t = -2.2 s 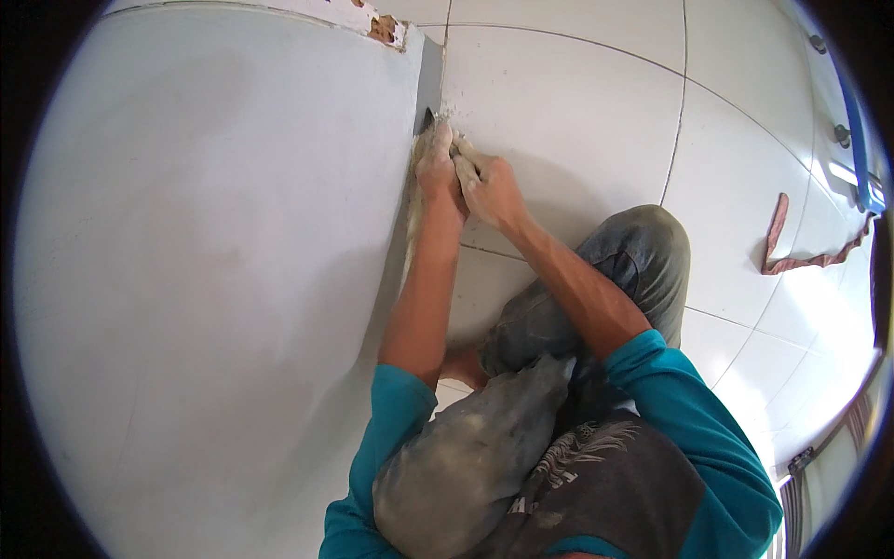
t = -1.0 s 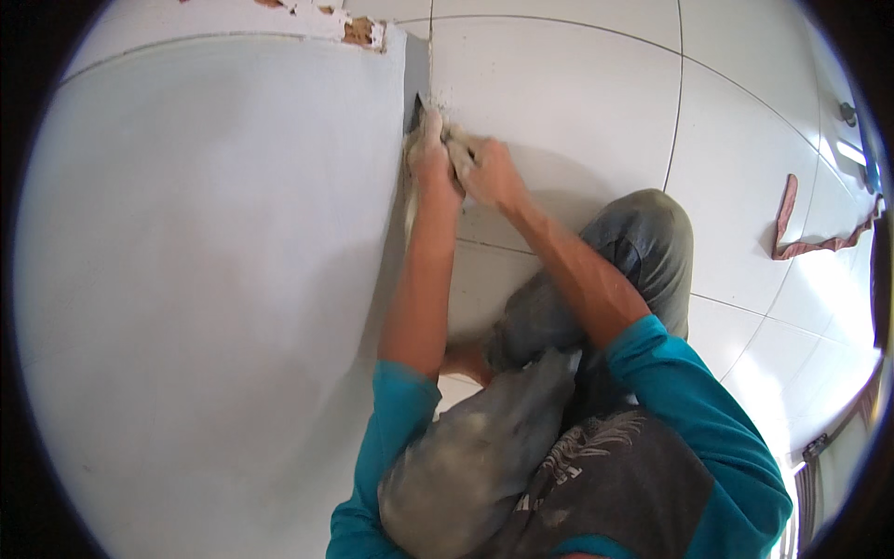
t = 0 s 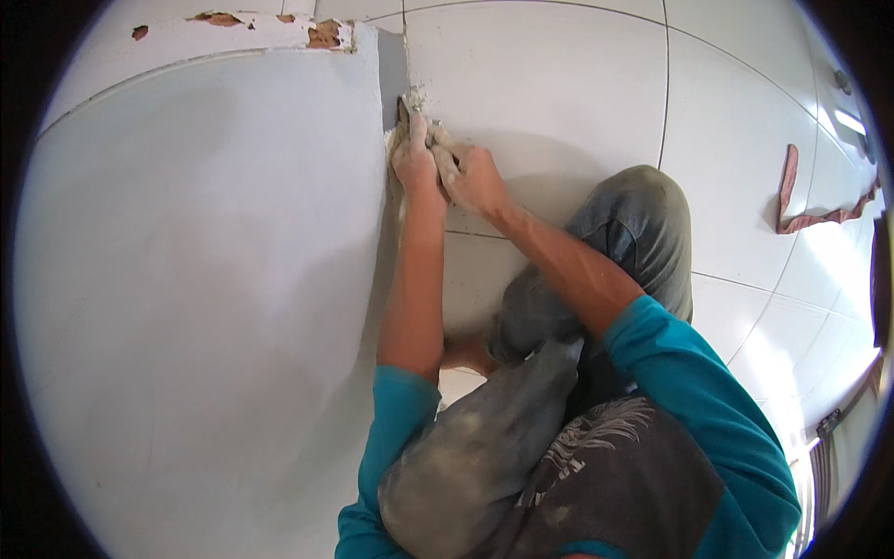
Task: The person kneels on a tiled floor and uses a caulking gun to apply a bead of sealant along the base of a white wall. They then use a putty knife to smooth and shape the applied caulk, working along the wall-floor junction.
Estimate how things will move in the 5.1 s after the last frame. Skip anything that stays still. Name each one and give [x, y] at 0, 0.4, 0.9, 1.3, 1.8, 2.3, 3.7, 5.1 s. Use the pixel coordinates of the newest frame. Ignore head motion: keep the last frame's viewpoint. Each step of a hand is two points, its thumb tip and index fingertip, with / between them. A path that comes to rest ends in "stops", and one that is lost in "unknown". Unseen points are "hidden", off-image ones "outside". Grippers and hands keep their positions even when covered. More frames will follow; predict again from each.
metal putty knife with dark handle: [422, 131] [425, 144] [425, 144] [424, 146] [423, 131] [427, 118] [419, 141] [416, 150]

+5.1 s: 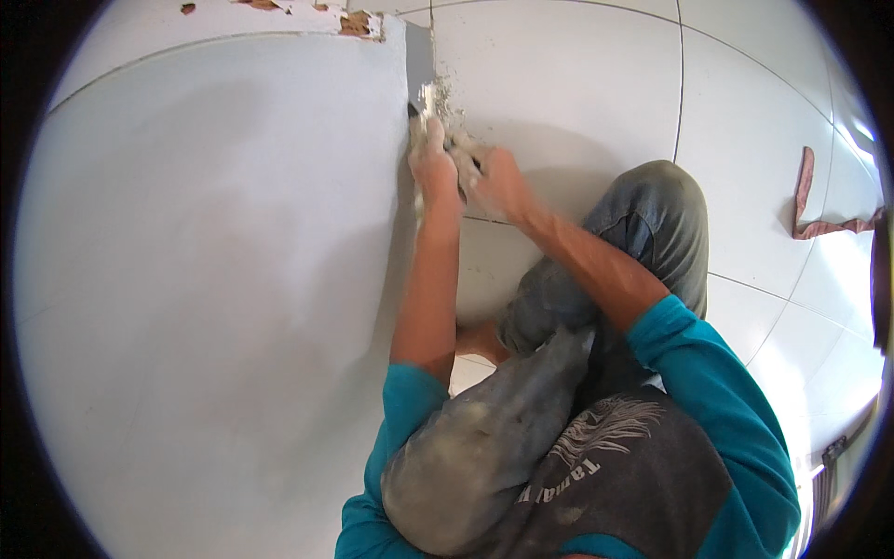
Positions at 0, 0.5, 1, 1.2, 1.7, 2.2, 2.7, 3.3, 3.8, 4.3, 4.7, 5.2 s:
metal putty knife with dark handle: [439, 137] [438, 124] [436, 135] [436, 141] [439, 130] [439, 122] [443, 128] [442, 132] [458, 135] [458, 122] [457, 124] [462, 117]
left hand: [431, 121]/[447, 127] [429, 121]/[446, 126] [430, 123]/[446, 126] [431, 122]/[445, 125] [432, 117]/[448, 125] [432, 112]/[446, 116] [435, 108]/[442, 114] [436, 109]/[441, 116] [449, 114]/[443, 127] [448, 114]/[446, 128] [450, 103]/[448, 114] [452, 104]/[457, 119]
right hand: [456, 152]/[451, 128] [456, 154]/[447, 130] [457, 153]/[448, 133] [456, 148]/[447, 128] [457, 150]/[450, 130] [455, 141]/[449, 120] [461, 134]/[457, 121] [459, 141]/[456, 123] [469, 145]/[463, 136] [470, 142]/[466, 147] [470, 134]/[463, 129] [474, 132]/[467, 140]

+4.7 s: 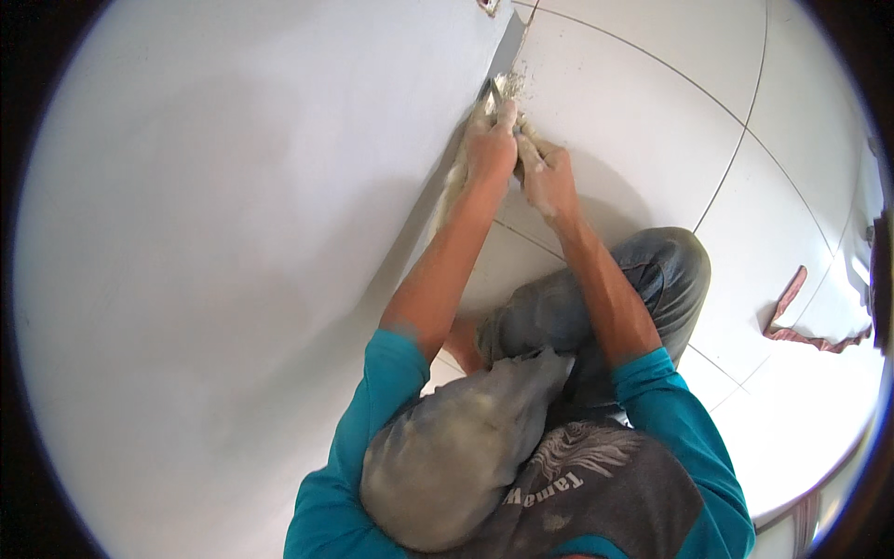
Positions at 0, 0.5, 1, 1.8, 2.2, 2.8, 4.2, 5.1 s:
metal putty knife with dark handle: [510, 117] [516, 113] [520, 109] [530, 102] [564, 115] [579, 130] [522, 137] [493, 124]
left hand: [514, 95]/[501, 104] [514, 97]/[508, 113] [517, 97]/[507, 105] [530, 90]/[523, 111] [527, 164]/[516, 165] [599, 267]/[575, 228] [528, 118]/[541, 130] [494, 114]/[507, 118]
right hand: [521, 132]/[512, 125] [524, 131]/[511, 136] [526, 131]/[520, 118] [539, 118]/[525, 112] [568, 119]/[554, 112] [578, 153]/[565, 149] [530, 157]/[533, 134] [500, 150]/[507, 127]

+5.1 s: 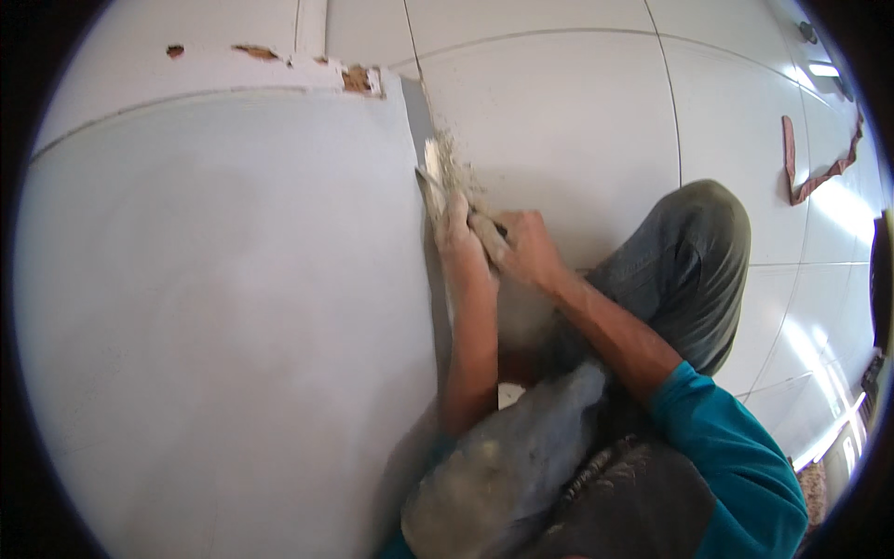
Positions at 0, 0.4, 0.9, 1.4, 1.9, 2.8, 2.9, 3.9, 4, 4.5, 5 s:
metal putty knife with dark handle: [458, 204] [459, 206] [458, 195] [454, 185] [457, 189] [450, 181] [453, 187] [449, 193] [448, 200] [446, 203] [446, 210]
left hand: [454, 195]/[466, 189] [451, 189]/[464, 184] [449, 186]/[466, 182] [449, 181]/[466, 179] [452, 181]/[466, 177] [444, 174]/[464, 174] [444, 174]/[463, 175] [444, 182]/[450, 181] [444, 184]/[449, 180] [439, 185]/[447, 182] [446, 189]/[431, 182]
right hand: [479, 224]/[472, 197] [479, 219]/[472, 193] [481, 211]/[472, 185] [473, 205]/[468, 180] [479, 209]/[474, 186] [470, 211]/[465, 186] [470, 211]/[465, 187] [469, 210]/[460, 189] [475, 212]/[462, 192] [470, 217]/[460, 198] [465, 222]/[459, 195]

